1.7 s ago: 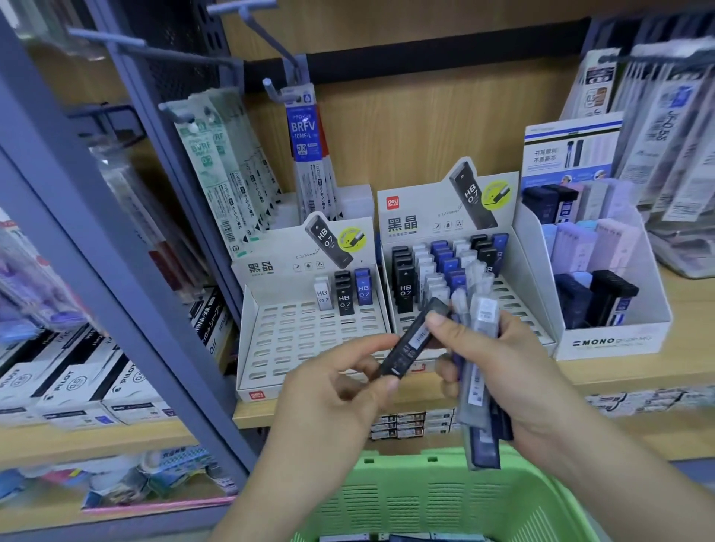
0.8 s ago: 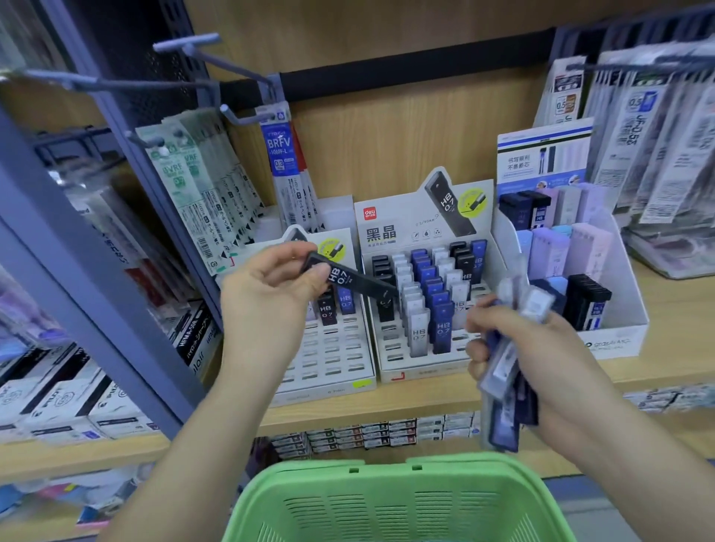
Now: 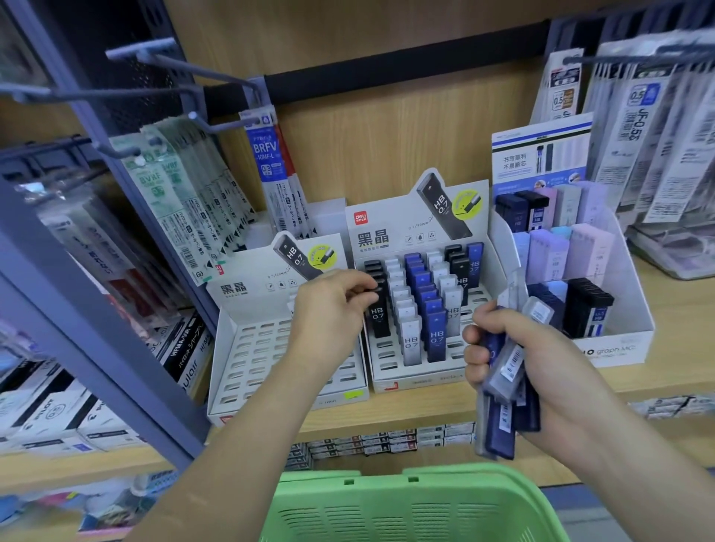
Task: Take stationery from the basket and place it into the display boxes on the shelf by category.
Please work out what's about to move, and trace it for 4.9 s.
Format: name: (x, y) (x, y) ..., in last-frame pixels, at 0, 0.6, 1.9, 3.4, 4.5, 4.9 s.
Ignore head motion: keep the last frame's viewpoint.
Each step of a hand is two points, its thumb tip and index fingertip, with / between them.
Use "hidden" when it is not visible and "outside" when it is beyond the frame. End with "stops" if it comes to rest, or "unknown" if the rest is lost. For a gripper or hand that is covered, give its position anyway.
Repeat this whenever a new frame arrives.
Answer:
bunch of blue and clear lead cases: (507, 369) (533, 350) (530, 354) (617, 331) (581, 351) (609, 356)
blue HB lead case: hidden hidden (499, 329) (594, 319) (543, 347) (525, 277)
left hand: (372, 292)/(376, 281) (527, 403)/(492, 375) (538, 377)/(486, 352) (469, 287)/(481, 269) (526, 266)/(527, 275) (509, 279)/(498, 242)
right hand: (464, 320)/(476, 317) (503, 292)/(500, 298) (474, 338)/(470, 317) (563, 301)/(553, 292) (518, 328)/(507, 319) (555, 282)/(522, 295)

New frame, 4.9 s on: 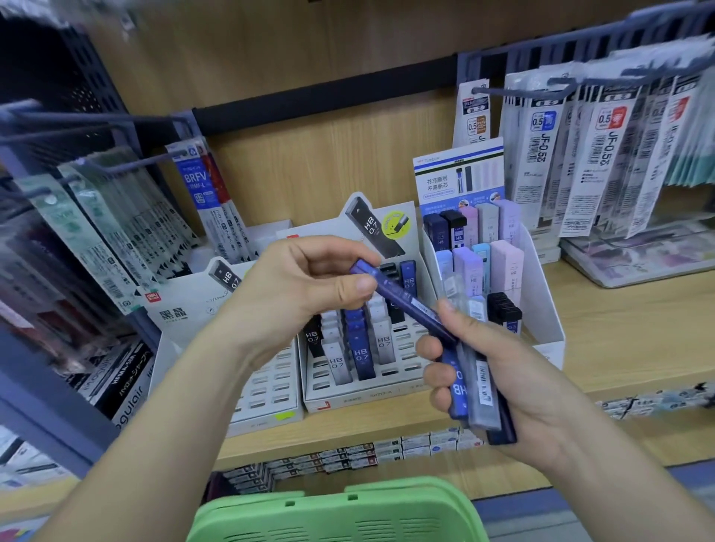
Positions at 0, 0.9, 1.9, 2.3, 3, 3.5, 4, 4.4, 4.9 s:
bunch of blue and clear lead cases: (478, 374) (525, 343) (500, 351) (483, 342) (420, 377) (428, 375) (412, 380) (405, 409) (408, 391)
blue HB lead case: (404, 302) (411, 284) stops
blue HB lead case: (457, 386) (503, 328) (454, 324) (411, 317) (245, 321) (271, 329) stops
clear HB lead case: hidden hidden hidden hidden hidden hidden (384, 334) (353, 349) (325, 321)
left hand: (390, 304)/(384, 268) (411, 260)/(403, 264) (446, 309)/(439, 284) (412, 324)/(400, 309) (256, 316)/(262, 305) (267, 316)/(279, 308) (300, 279)/(310, 292) (344, 295)/(348, 297) (313, 286)/(315, 266)
right hand: (431, 306)/(411, 318) (483, 315)/(477, 289) (454, 313)/(433, 296) (432, 310)/(438, 304) (375, 323)/(388, 336) (381, 323)/(388, 320) (370, 323)/(356, 341) (341, 371)/(332, 369) (351, 346)/(360, 365)

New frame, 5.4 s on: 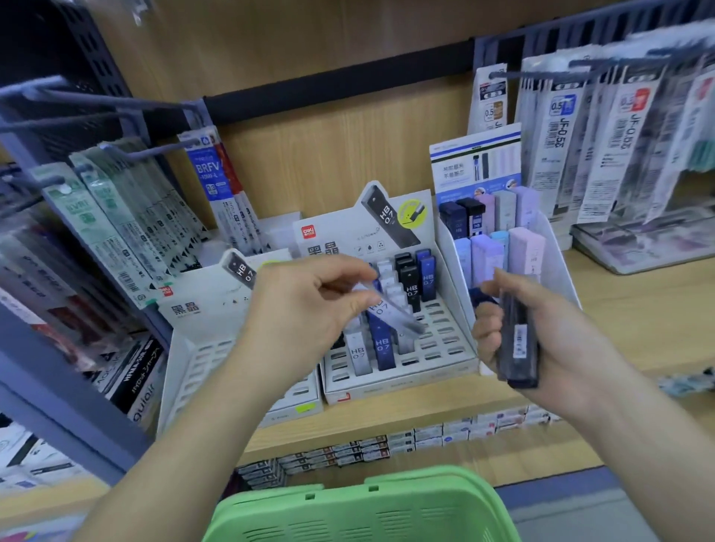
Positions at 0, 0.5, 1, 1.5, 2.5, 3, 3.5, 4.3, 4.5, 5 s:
bunch of blue and clear lead cases: (518, 335) (519, 340) (500, 340) (483, 332) (469, 361) (531, 326) (537, 318) (535, 323) (531, 323) (543, 326)
clear HB lead case: (391, 313) (406, 339) hidden hidden (413, 341) stops
clear HB lead case: hidden hidden hidden (482, 335) (351, 274) (413, 281) (434, 283) (454, 320) (462, 329) (462, 329)
clear HB lead case: hidden hidden hidden hidden (451, 350) (512, 316) (524, 308) (519, 312) (514, 314) (490, 308)
blue HB lead case: hidden hidden hidden hidden (477, 360) (549, 328) (556, 323) (551, 325) (547, 327) (544, 326)
left hand: (378, 296)/(382, 278) (409, 320)/(416, 306) (456, 308)/(437, 325) (512, 400)/(457, 367) (319, 253)/(319, 236) (408, 255)/(413, 245) (427, 258)/(431, 249) (456, 289)/(459, 278) (472, 305)/(472, 294) (467, 275)/(471, 255)
right hand: (483, 271)/(485, 290) (483, 277)/(480, 293) (505, 260)/(475, 290) (454, 277)/(428, 286) (420, 347)/(402, 345) (497, 291)/(473, 311) (510, 292)/(485, 305) (503, 294)/(481, 309) (498, 294)/(476, 309) (490, 298)/(468, 305)

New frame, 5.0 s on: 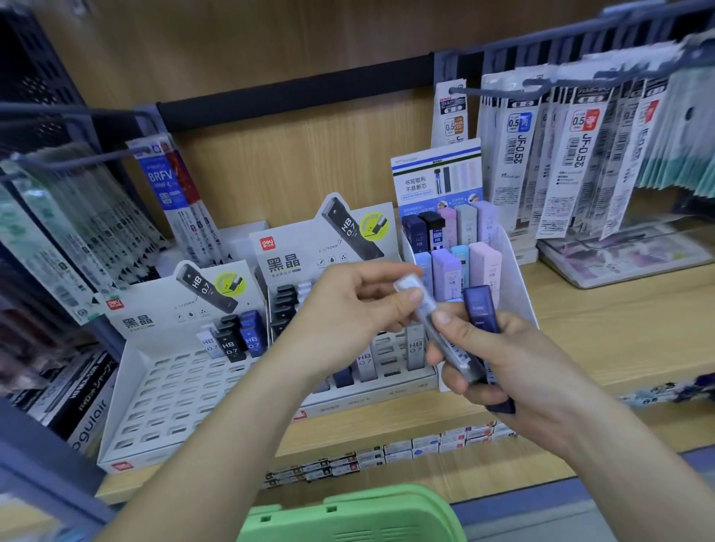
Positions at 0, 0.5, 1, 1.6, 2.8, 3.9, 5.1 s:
clear HB lead case: (438, 326) (378, 266) (392, 323) (401, 318) (411, 326) stops
blue HB lead case: (488, 346) (505, 339) (496, 338) (490, 332) (385, 263) (393, 297) hidden
left hand: (415, 293)/(421, 272) (341, 236)/(342, 230) (394, 296)/(393, 286) (394, 291)/(404, 281) (353, 239)/(355, 226) (396, 271)/(400, 272) outside
right hand: (435, 318)/(418, 323) (485, 267)/(444, 295) (482, 282)/(442, 292) (479, 274)/(436, 288) (448, 317)/(446, 324) (427, 336)/(405, 297) outside

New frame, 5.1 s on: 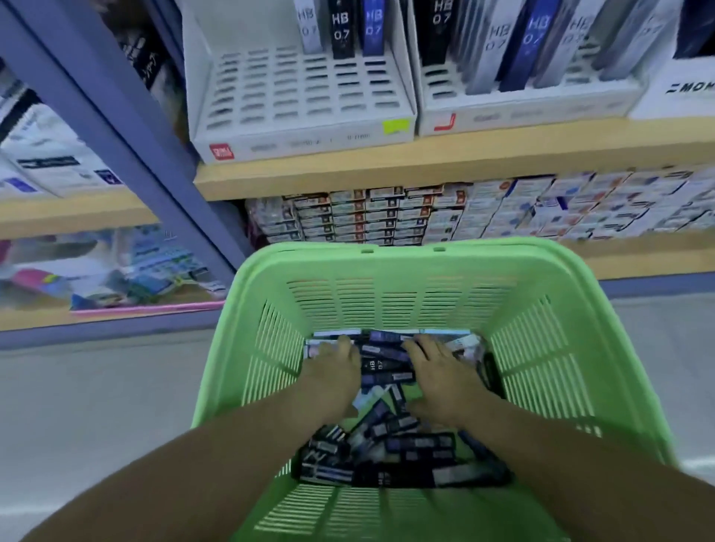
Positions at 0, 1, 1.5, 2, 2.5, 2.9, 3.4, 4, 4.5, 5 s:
bunch of lilac, blue and clear lead cases: hidden (407, 353) (427, 348) (424, 330) (448, 264) (492, 227) (512, 53) outside outside outside
black HB lead case: hidden (377, 348) (391, 332) (377, 341) (353, 384) (272, 339) (366, 65) hidden hidden outside
black HB lead case: hidden (438, 407) (443, 416) (430, 418) (413, 350) (333, 275) (447, 53) outside outside outside
left hand: (353, 407)/(351, 339) (401, 345)/(401, 355) (421, 328)/(421, 326) (416, 357)/(418, 290) (409, 381)/(400, 404) (316, 327)/(331, 328) outside/(435, 45) outside outside outside
right hand: (397, 406)/(404, 337) (407, 354)/(416, 356) (408, 319)/(393, 340) (385, 317)/(385, 320) (422, 236)/(418, 249) (426, 225)/(438, 224) (412, 112)/(412, 63) outside outside outside

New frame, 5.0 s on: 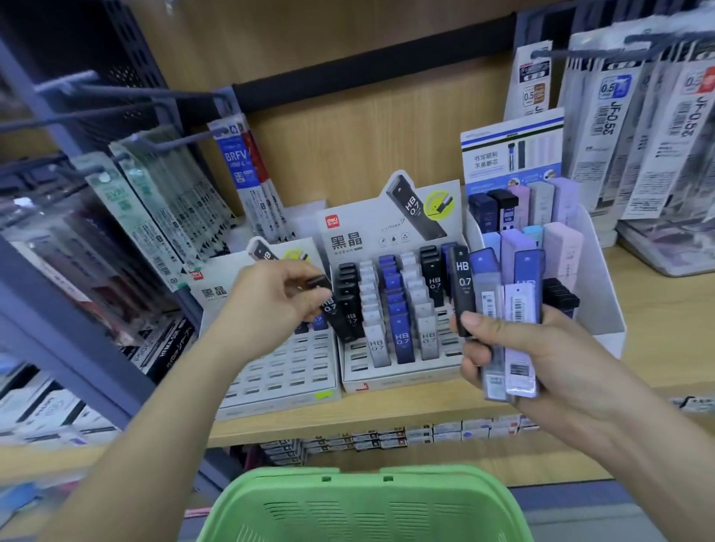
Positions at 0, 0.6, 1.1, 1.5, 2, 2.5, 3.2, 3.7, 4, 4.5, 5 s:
bunch of lilac, blue and clear lead cases: (507, 324) (491, 333) (469, 343) (461, 348) (430, 358) (423, 367) (426, 376) (511, 309) (568, 285) (598, 289) (567, 298)
black HB lead case: (334, 311) (319, 313) (306, 314) (295, 315) hidden hidden hidden hidden hidden hidden hidden
black HB lead case: (463, 291) (443, 300) (420, 320) (271, 299) (289, 323) (294, 326) hidden hidden hidden hidden hidden
blue HB lead case: hidden hidden hidden (435, 300) (405, 310) (394, 318) (379, 317) (378, 300) (411, 258) (459, 278) (462, 286)
left hand: (326, 292)/(329, 289) (351, 311)/(352, 300) (414, 291)/(414, 280) (253, 287)/(259, 278) (280, 314)/(288, 305) (287, 320)/(290, 314) (368, 280)/(366, 297) (359, 274)/(365, 267) (380, 235)/(389, 224) (463, 256)/(462, 249) (468, 256)/(468, 257)
right hand: (459, 327)/(457, 317) (443, 338)/(441, 325) (417, 351)/(421, 347) (417, 324)/(399, 334) (392, 352)/(371, 348) (380, 367)/(360, 354) (378, 376)/(373, 372) (471, 292)/(444, 278) (542, 235)/(514, 249) (563, 256)/(545, 258) (530, 281)/(505, 275)

